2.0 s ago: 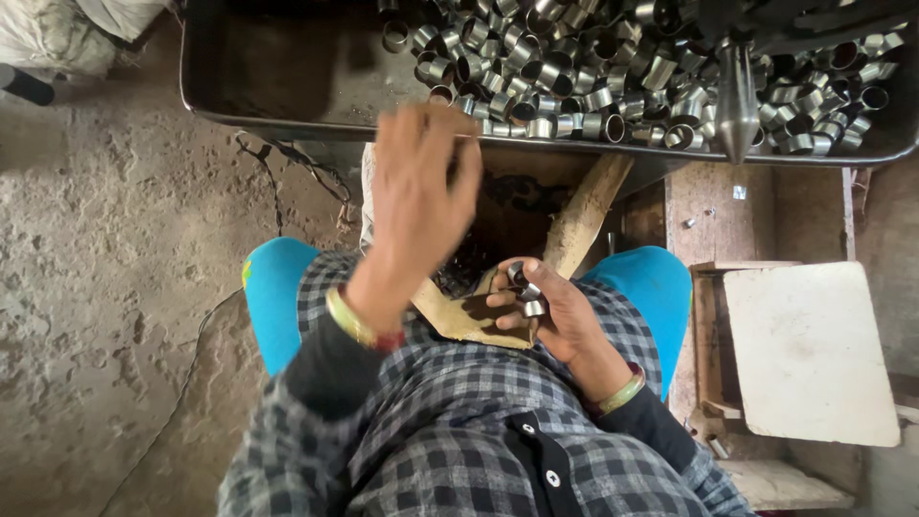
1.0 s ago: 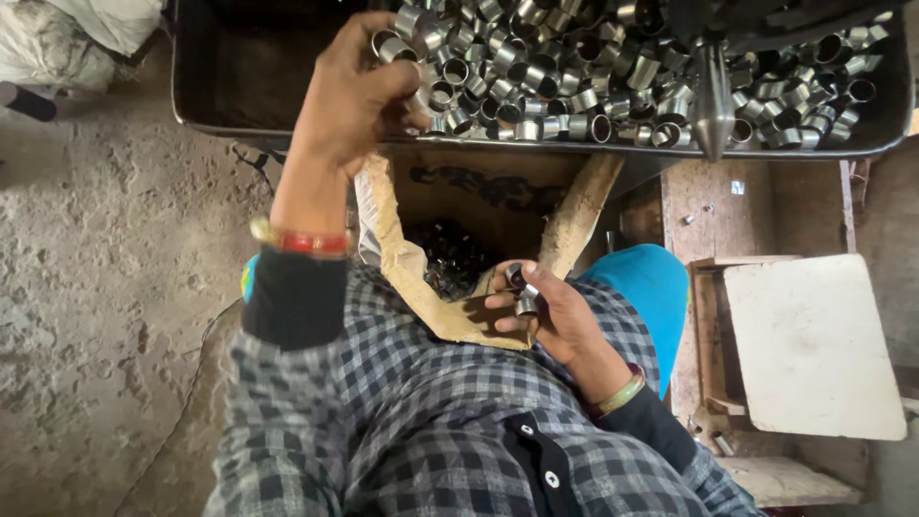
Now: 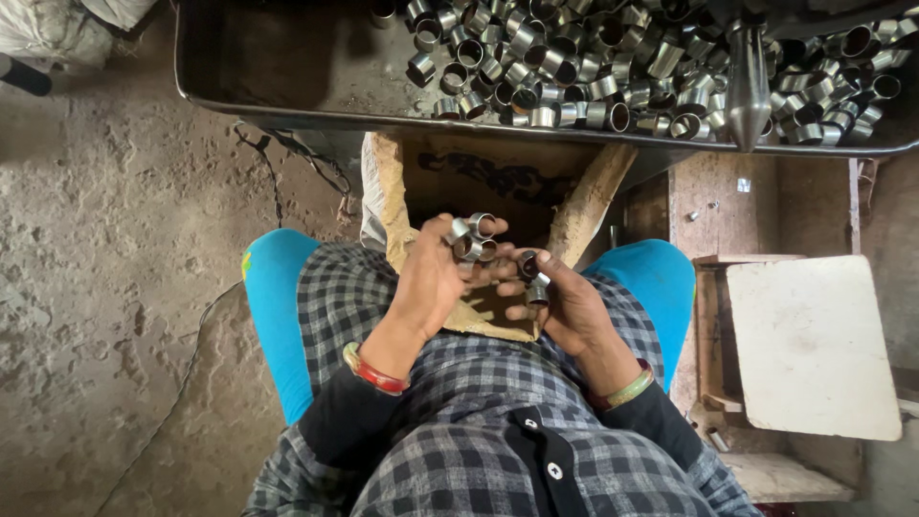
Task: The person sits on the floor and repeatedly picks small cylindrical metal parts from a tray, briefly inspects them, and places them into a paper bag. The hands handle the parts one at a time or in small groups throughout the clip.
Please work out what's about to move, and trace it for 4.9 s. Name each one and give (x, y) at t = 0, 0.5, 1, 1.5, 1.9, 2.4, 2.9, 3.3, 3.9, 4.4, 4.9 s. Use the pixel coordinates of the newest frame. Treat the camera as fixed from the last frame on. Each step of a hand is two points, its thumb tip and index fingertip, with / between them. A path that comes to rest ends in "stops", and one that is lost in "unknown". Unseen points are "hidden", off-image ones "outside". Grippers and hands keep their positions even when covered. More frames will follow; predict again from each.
bunch of shiny metal rings: (534, 279) (532, 280) (525, 273) (517, 277) (515, 276) (530, 268) (512, 264) (528, 289) (529, 290) (527, 286) (518, 286)
left hand: (443, 217)/(479, 226) (487, 256)/(466, 237) (528, 238)/(513, 185) (455, 73)/(424, 9) (438, 89)/(440, 72) (518, 261)/(526, 226) (534, 259)/(535, 225) (497, 114)/(455, 35) (421, 51)/(422, 24) (537, 271)/(547, 244) (459, 92)/(456, 23)
right hand: (544, 253)/(515, 256) (539, 256)/(515, 257) (542, 246)/(521, 246) (543, 253)/(509, 244) (536, 255)/(504, 247) (558, 238)/(517, 235) (556, 227)/(514, 233) (530, 261)/(513, 271) (531, 265)/(513, 271) (550, 236)/(509, 250) (548, 246)/(506, 254)

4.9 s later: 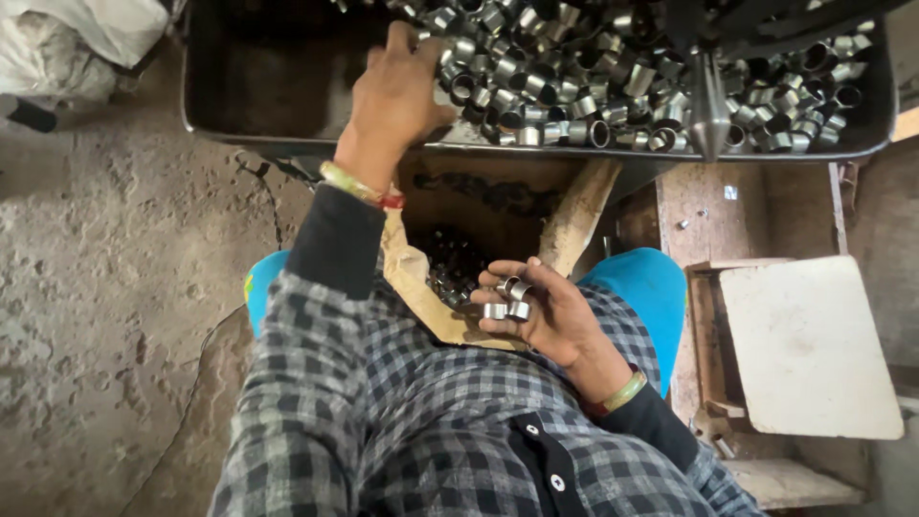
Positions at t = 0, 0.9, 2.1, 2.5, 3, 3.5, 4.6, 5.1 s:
bunch of shiny metal rings: (508, 299) (499, 279) (531, 297) (514, 287) (527, 305) (531, 301) (543, 264) (534, 270)
handful of steel rings: hidden hidden (433, 68) (473, 219) hidden hidden hidden hidden
handful of steel rings: hidden hidden hidden hidden hidden (446, 90) (472, 256) hidden
left hand: (442, 116)/(436, 53) (483, 250)/(490, 232) (429, 88)/(425, 63) (471, 238)/(466, 210) (460, 124)/(437, 70) (455, 109)/(450, 76) (470, 254)/(464, 231) (470, 269)/(464, 250)
right hand: (535, 259)/(494, 268) (525, 272)/(497, 251) (532, 273)/(517, 279) (535, 256)/(501, 266) (531, 260)/(498, 268) (533, 261)/(500, 272) (551, 264)/(531, 213) (542, 258)/(524, 235)

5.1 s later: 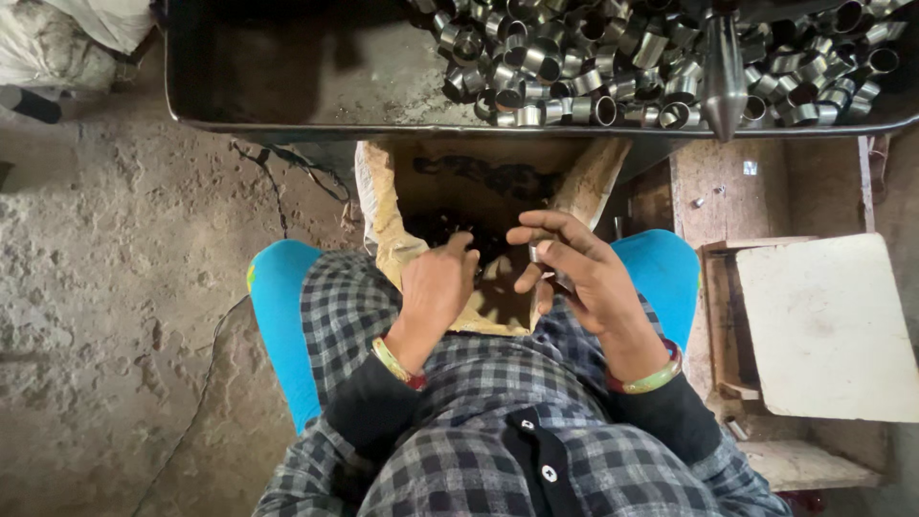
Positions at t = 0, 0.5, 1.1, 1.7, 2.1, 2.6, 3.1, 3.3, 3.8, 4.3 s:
bunch of shiny metal rings: (540, 256) (563, 276) (553, 286) (544, 293) (571, 238) (555, 190) (625, 227) (612, 233) (611, 239) (560, 254)
handful of steel rings: hidden hidden hidden (437, 62) (474, 233) (484, 249) hidden hidden hidden hidden
handful of steel rings: hidden hidden hidden hidden hidden hidden hidden hidden (455, 89) (444, 171)
left hand: (474, 256)/(469, 236) (483, 251)/(485, 244) (493, 89)/(475, 7) (463, 60)/(454, 37) (442, 204)/(475, 186) (472, 216)/(501, 217) (528, 117)/(502, 73) (555, 118)/(488, 39) (457, 107)/(458, 68) (434, 126)/(462, 124)
right hand: (548, 244)/(529, 220) (562, 247)/(542, 235) (552, 256)/(529, 251) (541, 264)/(516, 259) (585, 199)/(556, 190) (582, 176)/(561, 151) (647, 210)/(633, 192) (633, 218)/(616, 200) (629, 221)/(615, 206) (576, 232)/(550, 222)

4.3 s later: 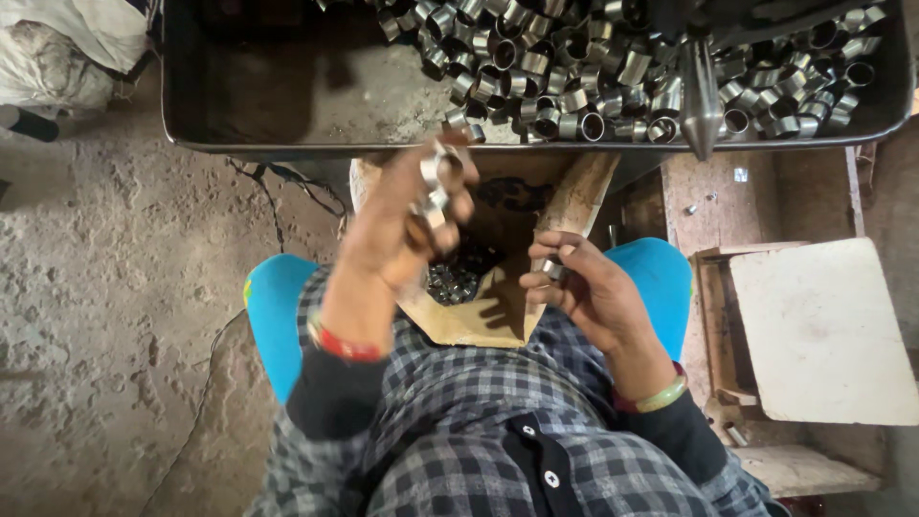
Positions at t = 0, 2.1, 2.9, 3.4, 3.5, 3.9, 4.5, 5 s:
handful of steel rings: hidden hidden hidden hidden hidden hidden (370, 47) (395, 102)
left hand: (426, 147)/(455, 144) (437, 56)/(431, 54) (436, 54)/(429, 37) (434, 54)/(417, 10) (435, 55)/(415, 5) (456, 86)/(424, 16) (354, 36)/(346, 11) (373, 85)/(395, 45)

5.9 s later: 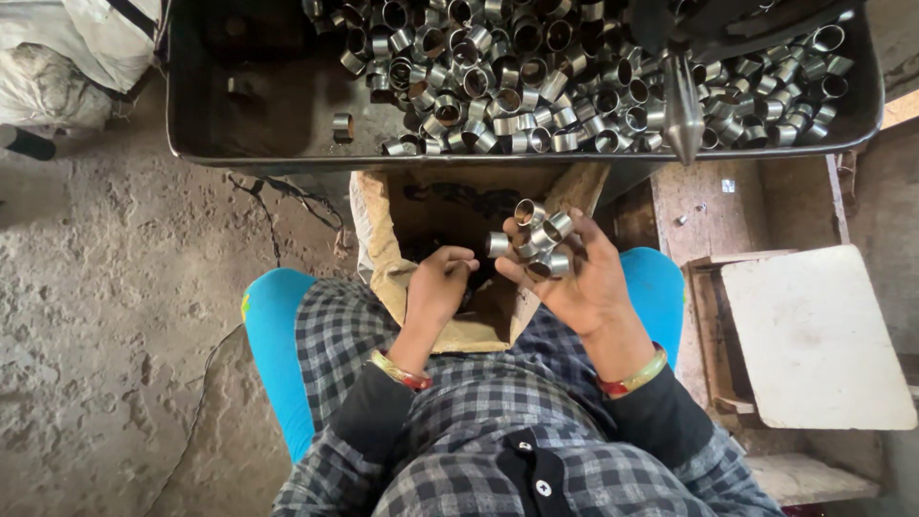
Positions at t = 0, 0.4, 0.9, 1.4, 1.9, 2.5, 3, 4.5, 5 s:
bunch of shiny metal rings: (534, 238) (529, 243) (506, 262) (564, 255) (539, 279) (527, 294) (523, 295) (526, 300) (519, 303)
left hand: (463, 264)/(468, 257) (468, 255)/(489, 259) (471, 246)/(500, 249) (485, 252)/(491, 236) (558, 313)/(543, 259) (341, 74)/(294, 87) (429, 147)/(415, 138) (491, 159)/(464, 144) (422, 134)/(401, 70)
right hand: (578, 211)/(532, 214) (561, 222)/(524, 220) (558, 228)/(538, 227) (595, 228)/(581, 245) (546, 243)/(528, 251) (539, 260)/(532, 283) (532, 262)/(523, 279) (532, 266)/(529, 291) (527, 271)/(523, 295)

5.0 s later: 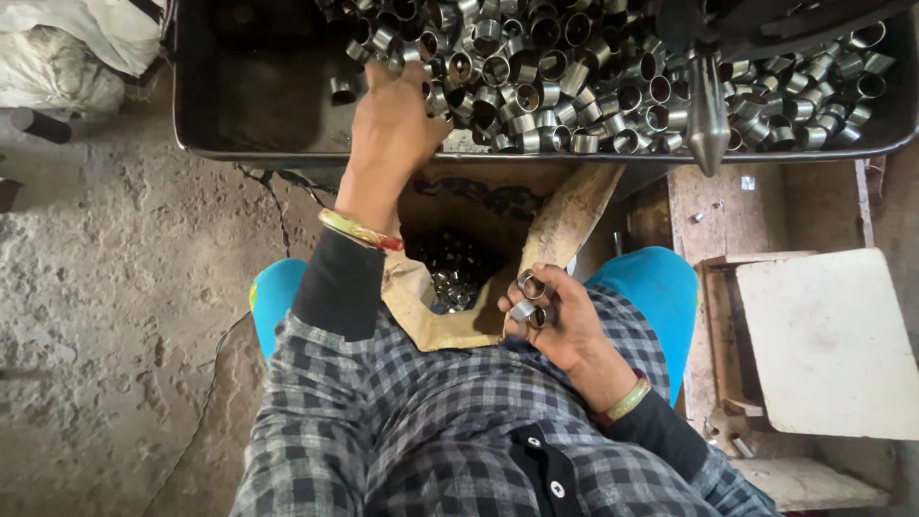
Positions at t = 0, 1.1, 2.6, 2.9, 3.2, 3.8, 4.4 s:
bunch of shiny metal rings: (530, 300) (520, 306) (502, 299) (500, 295) (508, 309) hidden hidden
handful of steel rings: (429, 98) (465, 243) hidden hidden hidden hidden hidden
left hand: (436, 125)/(416, 59) (439, 252)/(457, 189) (480, 272)/(493, 244) (484, 259)/(499, 233) (511, 268)/(504, 229) (373, 90)/(276, 48) (422, 140)/(405, 92)
right hand: (538, 268)/(534, 292) (528, 277)/(500, 284) (523, 273)/(483, 272) (528, 265)/(481, 260) (533, 266)/(481, 263) (591, 187)/(624, 130) (565, 119)/(608, 24)

